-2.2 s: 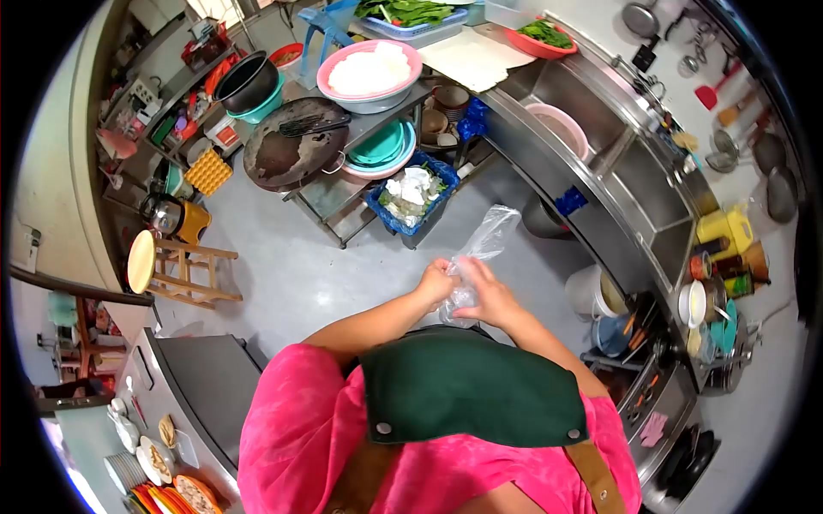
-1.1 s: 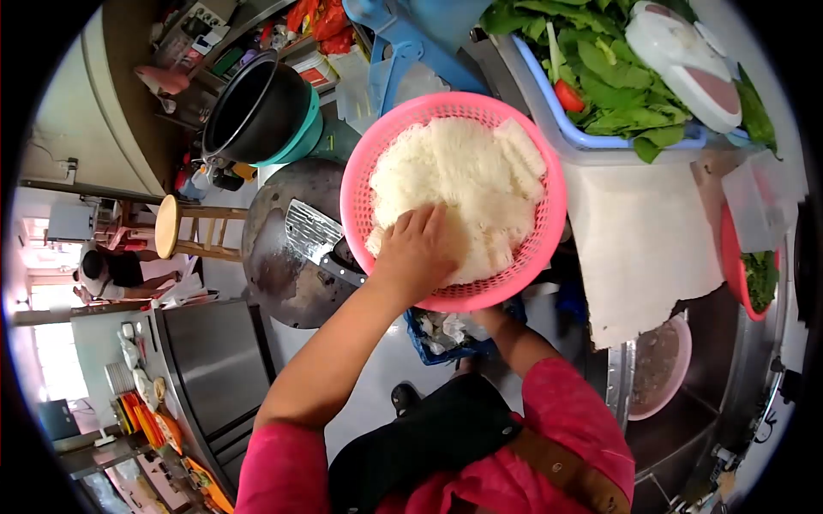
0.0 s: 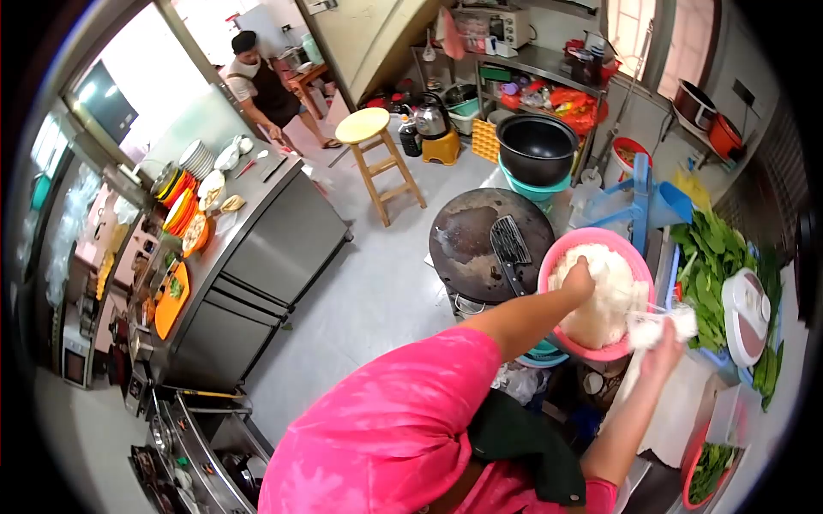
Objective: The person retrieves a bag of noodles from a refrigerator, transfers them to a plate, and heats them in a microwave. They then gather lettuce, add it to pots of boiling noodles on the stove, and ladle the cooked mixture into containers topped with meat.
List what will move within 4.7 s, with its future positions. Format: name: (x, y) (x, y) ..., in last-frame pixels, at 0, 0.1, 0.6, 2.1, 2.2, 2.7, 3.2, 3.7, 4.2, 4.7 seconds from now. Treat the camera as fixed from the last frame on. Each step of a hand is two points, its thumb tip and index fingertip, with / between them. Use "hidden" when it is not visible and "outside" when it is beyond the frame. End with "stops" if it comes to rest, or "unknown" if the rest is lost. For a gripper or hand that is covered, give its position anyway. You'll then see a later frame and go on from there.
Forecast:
bunch of white noodles: (661, 326) (686, 327) (529, 291) (155, 510) (155, 508) (163, 503) (163, 503) (163, 503) (163, 503) hidden
pair of wooden chopsticks: hidden hidden hidden (153, 434) (153, 434) (156, 432) (160, 430) (111, 461) (151, 505) (151, 499)
left hand: (591, 282)/(585, 265) (583, 282)/(582, 268) (492, 260)/(536, 274) (148, 508)/(149, 508) (147, 506)/(150, 507) (145, 500)/(147, 502) (196, 512)/(198, 512) outside outside outside
right hand: (667, 319)/(672, 311) (692, 320)/(697, 312) (509, 300)/(516, 279) (161, 427)/(160, 427) (161, 429)/(160, 429) (160, 427)/(159, 427) (168, 433)/(166, 436) (109, 459)/(110, 459) (151, 505)/(152, 506) (143, 498)/(146, 497)

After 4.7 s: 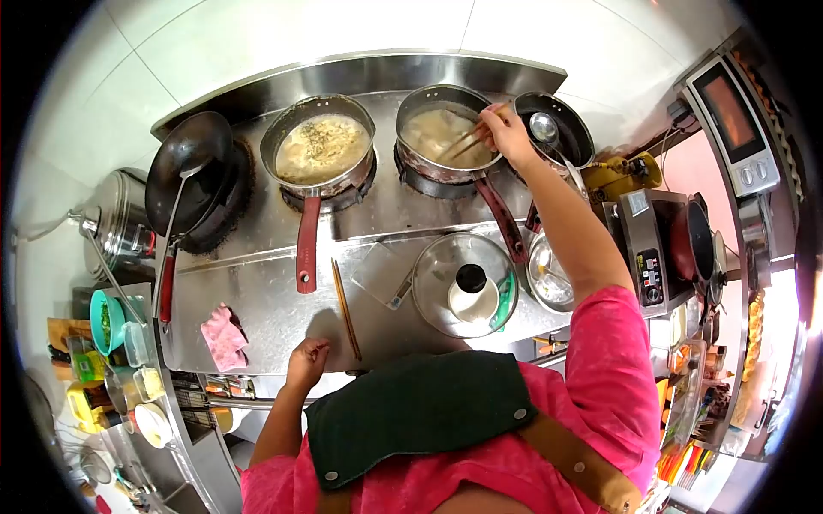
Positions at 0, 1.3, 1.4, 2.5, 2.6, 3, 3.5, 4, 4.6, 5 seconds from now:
pair of wooden chopsticks: (471, 137) (484, 130) (488, 137) (467, 136) (460, 155) (473, 123) (478, 130) (478, 140) (477, 153) (455, 107)
left hand: (327, 351)/(325, 345) (333, 359)/(331, 353) (333, 359)/(331, 353) (338, 364)/(337, 358) (338, 363)/(337, 358) (336, 363)/(335, 358) (335, 361)/(333, 354) (331, 357)/(331, 354) (331, 352)/(330, 349) (336, 365)/(336, 361)
right hand: (483, 111)/(483, 120) (488, 125)/(491, 127) (489, 125)/(492, 128) (479, 143)/(473, 143) (467, 152)/(463, 152) (479, 131)/(478, 128) (492, 132)/(490, 131) (492, 145)/(490, 143) (488, 141)/(484, 143) (478, 98)/(469, 105)

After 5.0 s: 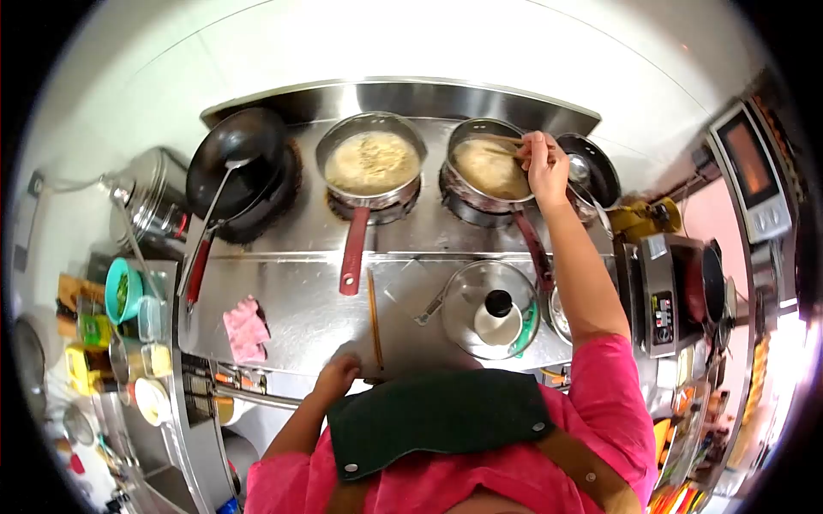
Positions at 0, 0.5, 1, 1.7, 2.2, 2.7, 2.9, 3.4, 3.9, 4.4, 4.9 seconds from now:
pair of wooden chopsticks: (507, 143) (396, 142) (382, 173) (387, 224) (194, 503) hidden hidden hidden hidden hidden hidden
left hand: (357, 371)/(358, 367) (342, 371)/(341, 366) (341, 367)/(341, 362) (352, 488)/(350, 484) outside outside outside outside outside outside outside
right hand: (528, 137)/(518, 142) (394, 143)/(395, 143) (395, 154)/(393, 157) (425, 235)/(414, 220) (180, 496)/(181, 496) (116, 460)/(111, 449) (114, 453)/(109, 444) (129, 430)/(138, 438) (109, 439)/(105, 429) (119, 461)/(115, 454) (153, 464)/(148, 458)

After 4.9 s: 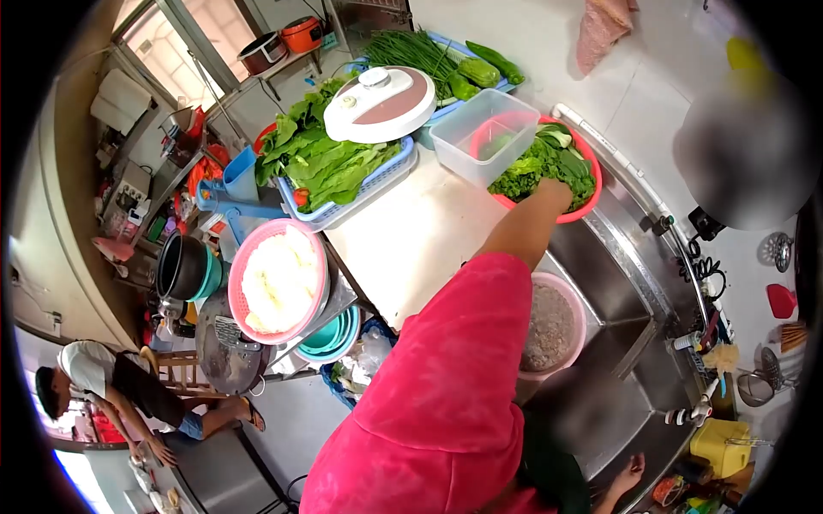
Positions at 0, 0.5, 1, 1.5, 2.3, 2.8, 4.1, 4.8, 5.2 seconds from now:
clear rectangular plastic container: (484, 136) (484, 136) (463, 141) (425, 202) stops
bunch of green lettuce leaves: hidden hidden hidden (546, 133) (479, 263) (317, 391) (317, 394) (269, 400) (270, 402)
left hand: (563, 204)/(560, 201) (553, 153)/(549, 148) (549, 169)/(556, 153) (550, 146)/(541, 125) (495, 261)/(493, 258) (344, 373)/(337, 368) (280, 373)/(302, 355) (259, 408)/(253, 389) (247, 403)/(243, 384)
right hand: (635, 458)/(643, 453) (653, 433)/(662, 424) (629, 433)/(639, 424) (619, 444)/(628, 434) (639, 389)/(646, 378) (571, 157)/(567, 138) (333, 375)/(332, 372) (298, 398)/(289, 378) (300, 395)/(293, 384)

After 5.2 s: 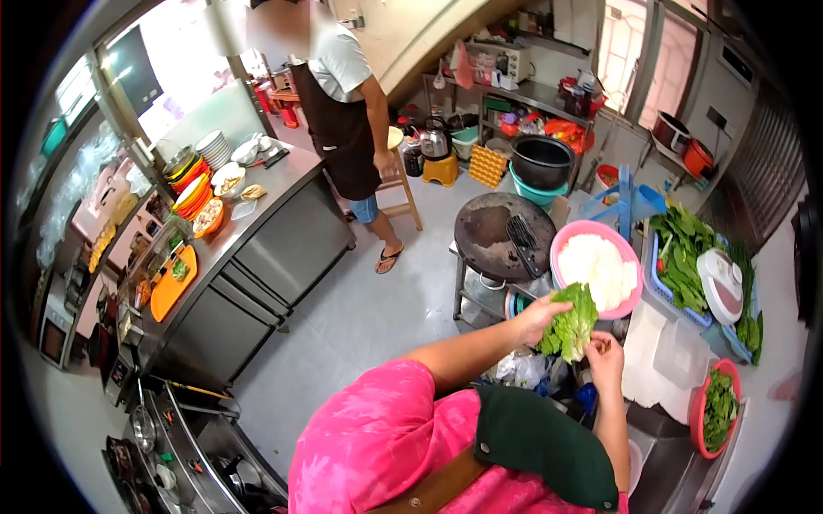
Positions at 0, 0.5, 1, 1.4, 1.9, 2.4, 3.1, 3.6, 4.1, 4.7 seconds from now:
bunch of green lettuce leaves: (568, 323) (563, 306) (537, 286) (542, 315) (559, 302) (561, 298) (653, 349) (645, 339) (643, 339) (628, 333)
left hand: (570, 305)/(579, 294) (561, 295)/(568, 289) (535, 282)/(540, 275) (547, 309)/(553, 297) (571, 295)/(572, 282) (553, 274)/(556, 282) (663, 331)/(663, 337) (654, 324)/(655, 327) (652, 325)/(652, 327) (637, 321)/(638, 324)
right hand: (587, 346)/(592, 336) (575, 332)/(577, 322) (556, 342)/(566, 345) (538, 327)/(553, 321) (541, 324)/(548, 318) (577, 321)/(582, 317) (689, 373)/(699, 365) (709, 434)/(711, 438) (747, 413)/(747, 412) (721, 421)/(727, 430)

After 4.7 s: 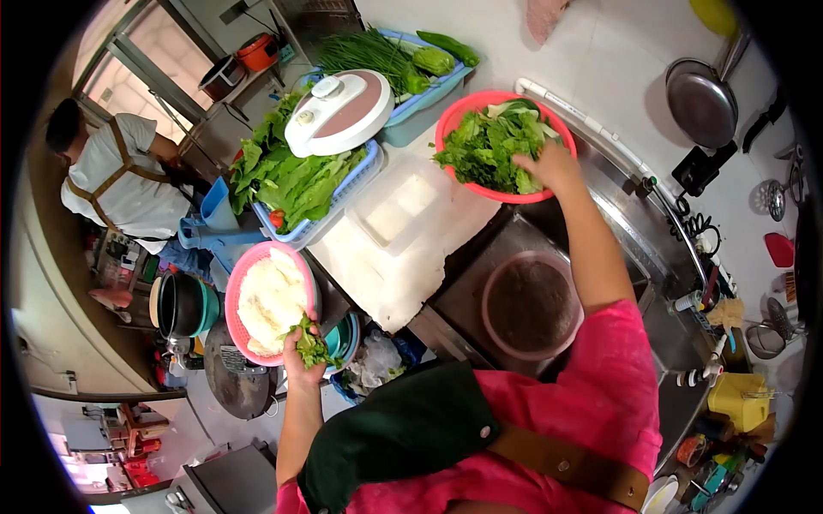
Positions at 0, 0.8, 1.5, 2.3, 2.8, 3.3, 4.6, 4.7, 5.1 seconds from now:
pair of wooden chopsticks: hidden (538, 209) (341, 349) (262, 412) hidden hidden hidden hidden hidden
bunch of green lettuce leaves: (310, 343) (324, 342) (264, 335) (247, 427) (270, 411) (289, 422) outside outside hidden
left hand: (298, 329)/(308, 318) (322, 318)/(316, 321) (274, 345)/(267, 335) (249, 430)/(247, 423) (272, 418)/(267, 411) (291, 433)/(276, 416) outside outside unknown
right hand: (521, 162)/(544, 144) (563, 120)/(559, 124) (288, 328)/(284, 317) (251, 398)/(249, 389) (280, 422)/(281, 404) (303, 422)/(301, 416) outside outside unknown

